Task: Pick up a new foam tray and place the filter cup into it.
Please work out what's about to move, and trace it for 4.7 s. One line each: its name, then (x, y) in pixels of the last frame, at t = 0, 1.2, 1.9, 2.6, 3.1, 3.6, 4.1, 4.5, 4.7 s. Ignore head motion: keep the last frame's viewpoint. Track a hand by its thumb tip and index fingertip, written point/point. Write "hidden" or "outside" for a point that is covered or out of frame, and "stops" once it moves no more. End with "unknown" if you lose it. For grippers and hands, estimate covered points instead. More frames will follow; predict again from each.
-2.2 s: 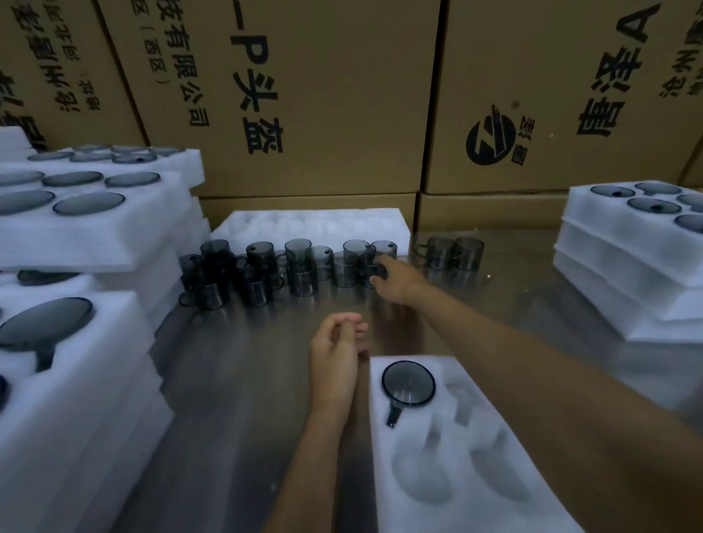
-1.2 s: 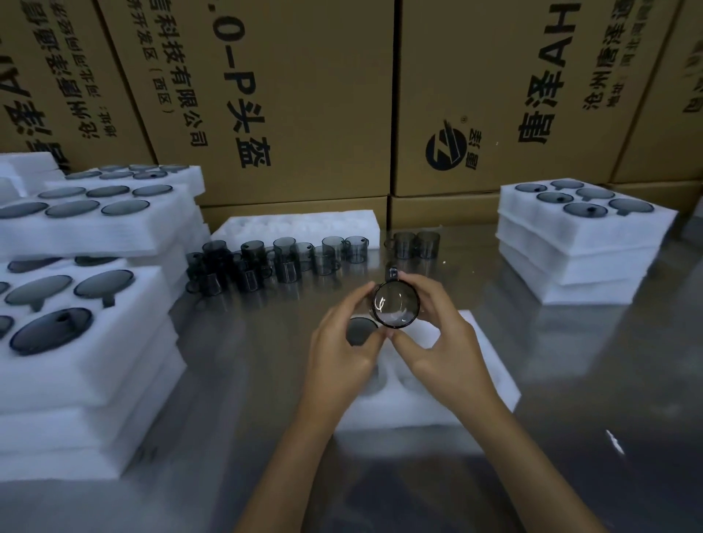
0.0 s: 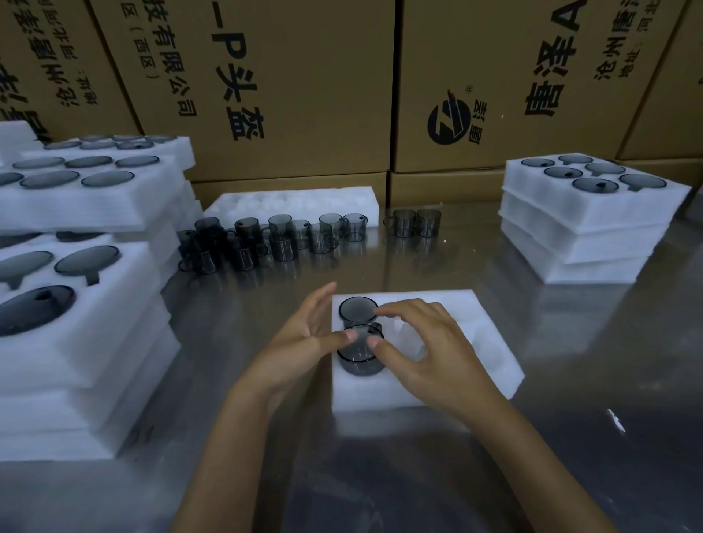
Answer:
smoky gray filter cup: (322, 238) (321, 239) (371, 224) (407, 273) (412, 301) (423, 339) (421, 352) stops
left hand: (359, 335)/(343, 282) (314, 286)/(330, 278) (353, 239)/(347, 206) (413, 304)/(394, 254) (425, 323)/(409, 279) (428, 350)/(413, 307) (419, 358)/(411, 338) (337, 301)/(341, 290) (310, 301)/(321, 294)
right hand: (373, 337)/(371, 321) (336, 243)/(338, 247) (393, 237)/(392, 246) (439, 281)/(434, 278) (445, 288)/(437, 282) (443, 308)/(430, 312) (418, 343)/(423, 310) (405, 271)/(405, 268) (335, 249)/(330, 241)

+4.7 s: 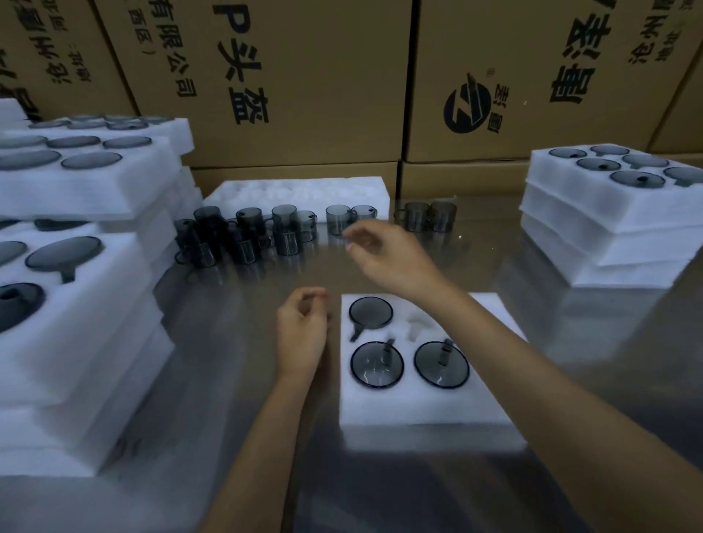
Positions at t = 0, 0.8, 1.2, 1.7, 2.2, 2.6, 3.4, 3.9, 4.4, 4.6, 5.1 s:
smoky gray filter cup: (288, 241) (294, 249) (343, 230) (448, 285) (508, 336) (510, 355) (509, 365) stops
small smoky brown cup: (442, 217) (442, 217) (442, 217) (442, 217) (442, 217) (442, 217) (442, 217) (442, 217) (460, 223) (470, 242) (511, 247)
left hand: (317, 301)/(329, 294) (309, 277)/(315, 273) (351, 260)/(325, 224) (448, 313)/(430, 264) (527, 375)/(496, 302) (520, 385)/(494, 315) (435, 260)/(444, 257) (347, 272)/(357, 273) (346, 272)/(352, 277) (336, 265)/(347, 264) (457, 269)/(466, 245)
right hand: (346, 245)/(340, 236) (296, 258)/(300, 252) (341, 254)/(352, 217) (435, 316)/(477, 252) (499, 366)/(496, 304) (519, 322)/(511, 324) (493, 280)/(495, 286) (453, 233)/(469, 205) (452, 232)/(459, 228) (459, 254)/(491, 222) (499, 284)/(520, 223)

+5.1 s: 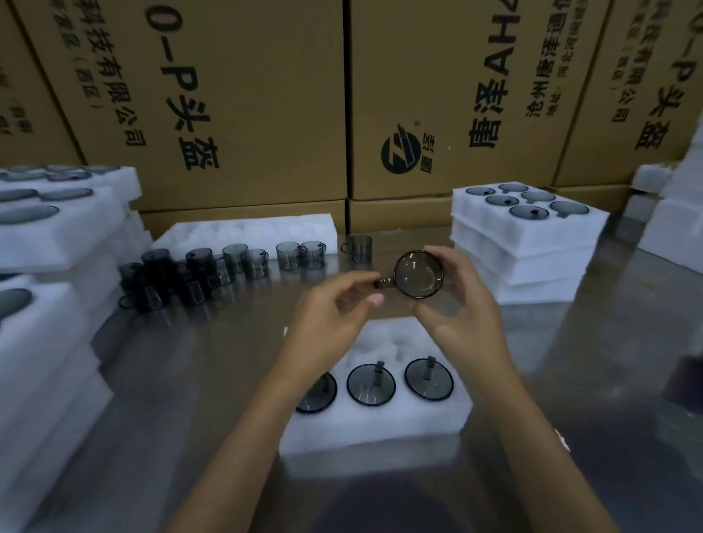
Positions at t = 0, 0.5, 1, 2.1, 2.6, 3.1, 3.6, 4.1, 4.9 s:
small smoky brown cup: (418, 275) (423, 301) (413, 325) (406, 328) stops
small smoky brown cup: (360, 249) (360, 249) (360, 249) (360, 249) (360, 249) (360, 249) (360, 247) (356, 236) (370, 314)
left hand: (377, 297)/(383, 275) (402, 330)/(402, 334) (400, 347)/(401, 357) (396, 342)/(392, 302) (398, 346)/(399, 313) (325, 283)/(333, 279) (296, 304)/(299, 290) (296, 303)/(297, 290) (326, 329)/(339, 309)
right hand: (415, 308)/(424, 254) (411, 329)/(418, 270) (414, 338)/(411, 289) (416, 313)/(399, 298) (408, 327)/(399, 308) (395, 288)/(391, 282) (351, 263)/(360, 244) (353, 254)/(357, 217) (360, 338)/(373, 295)

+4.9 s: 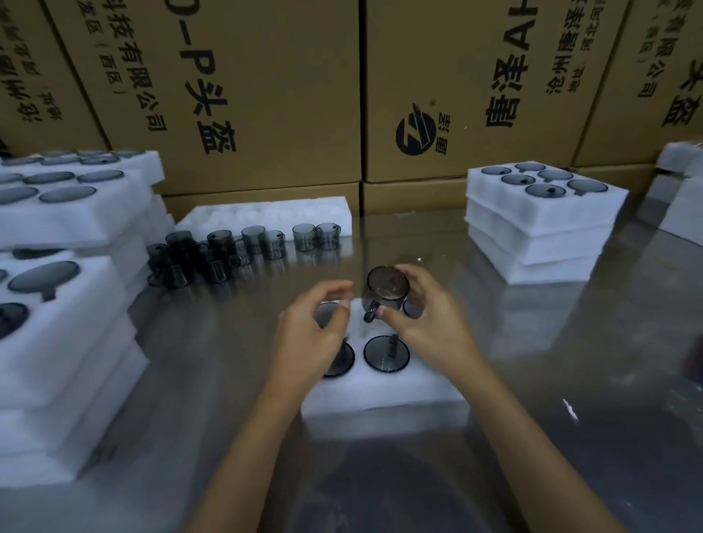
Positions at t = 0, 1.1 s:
small smoky brown cup: (386, 289) (373, 312)
left hand: (344, 302)/(356, 283) (339, 321)/(360, 306)
right hand: (375, 311)/(388, 271) (377, 314)/(379, 289)

